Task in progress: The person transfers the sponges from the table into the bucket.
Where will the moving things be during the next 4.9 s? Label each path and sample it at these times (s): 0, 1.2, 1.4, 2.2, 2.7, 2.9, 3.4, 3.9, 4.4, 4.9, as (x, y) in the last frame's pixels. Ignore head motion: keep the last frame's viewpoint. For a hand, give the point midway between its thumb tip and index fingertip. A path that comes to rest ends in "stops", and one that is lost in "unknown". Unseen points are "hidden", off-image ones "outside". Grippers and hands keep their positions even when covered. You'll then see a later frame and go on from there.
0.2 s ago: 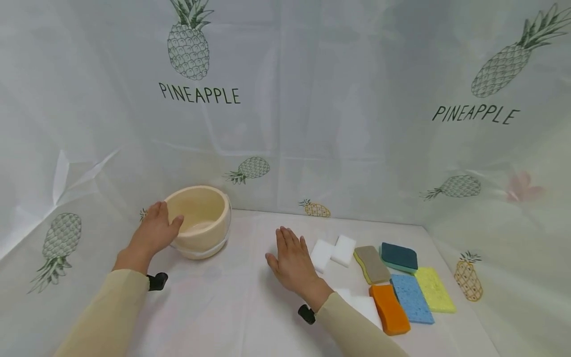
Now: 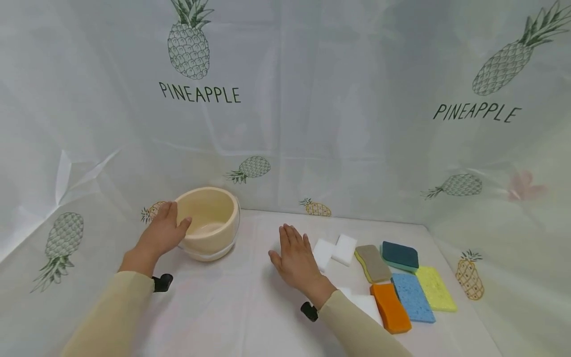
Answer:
cream plastic bucket: (206, 223) (271, 263) (277, 269) (275, 275) stops
left hand: (178, 210) (253, 245) (258, 251) (238, 257) stops
right hand: (276, 242) (299, 242) (303, 249) unknown

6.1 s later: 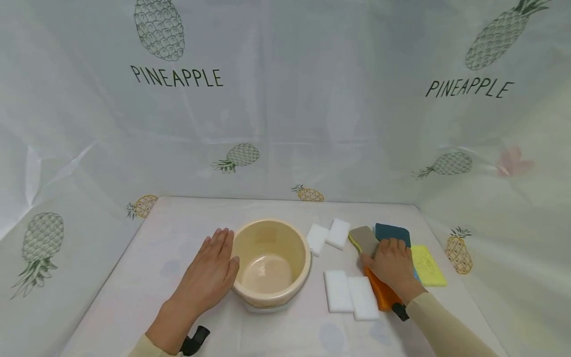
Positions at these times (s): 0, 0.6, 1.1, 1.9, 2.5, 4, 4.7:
gray and yellow sponge: (366, 243) (370, 230) (343, 213) (291, 220) (268, 242) (267, 273) (268, 273)
right hand: (379, 261) (387, 244) (361, 225) (308, 227) (281, 245) (275, 255) (281, 234)

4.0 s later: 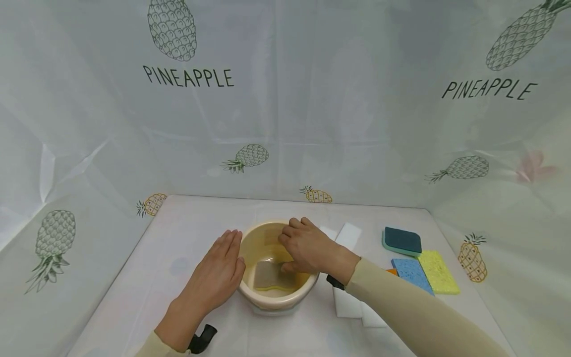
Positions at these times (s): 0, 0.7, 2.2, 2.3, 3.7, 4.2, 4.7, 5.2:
dark green sponge: (401, 241) (401, 241) (400, 241) (400, 241) (397, 234) (384, 224) (366, 220) (341, 217)
right hand: (283, 258) (289, 237) (412, 236) (412, 238) (412, 240) (398, 231) (377, 226) (354, 223)

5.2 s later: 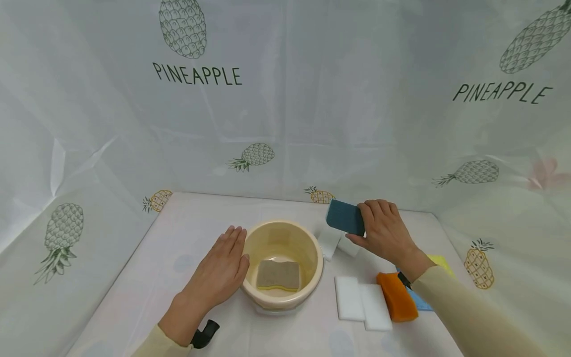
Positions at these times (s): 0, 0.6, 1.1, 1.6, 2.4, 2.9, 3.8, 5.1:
dark green sponge: (346, 218) (303, 226) (284, 242) (280, 245) (282, 262) stops
right hand: (359, 225) (312, 235) (292, 248) (287, 253) (286, 255) (294, 241) (373, 237) (405, 311)

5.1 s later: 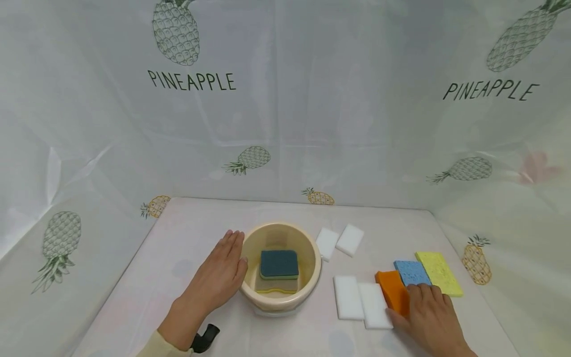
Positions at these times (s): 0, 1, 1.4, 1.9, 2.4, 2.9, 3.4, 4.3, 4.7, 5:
orange sponge: (393, 293) (389, 278) (377, 267) (372, 248) (364, 232) (349, 222) (317, 218) (278, 246) (277, 250) (274, 258)
blue sponge: (413, 275) (414, 265) (410, 255) (408, 255) (406, 255) stops
right hand: (404, 310) (406, 301) (397, 280) (391, 257) (384, 240) (369, 230) (336, 224) (291, 248) (290, 253) (287, 261)

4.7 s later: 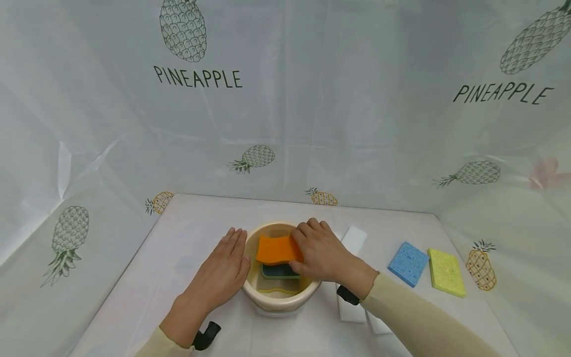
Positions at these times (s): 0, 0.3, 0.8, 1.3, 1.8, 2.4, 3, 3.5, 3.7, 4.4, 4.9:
orange sponge: (280, 250) (277, 258) (279, 287) stops
white foam sponge: (351, 307) (351, 307) (351, 307) (351, 307) (351, 307) (351, 307) (351, 307) (366, 280) (371, 277) (368, 276) (366, 270)
white foam sponge: (378, 323) (378, 323) (378, 323) (378, 323) (378, 323) (378, 323) (378, 309) (387, 305) (390, 310) stops
right hand: (292, 253) (290, 262) (288, 267) (296, 257) (337, 235) (388, 244) (381, 301) (390, 306) (393, 306) (379, 296) (379, 288)

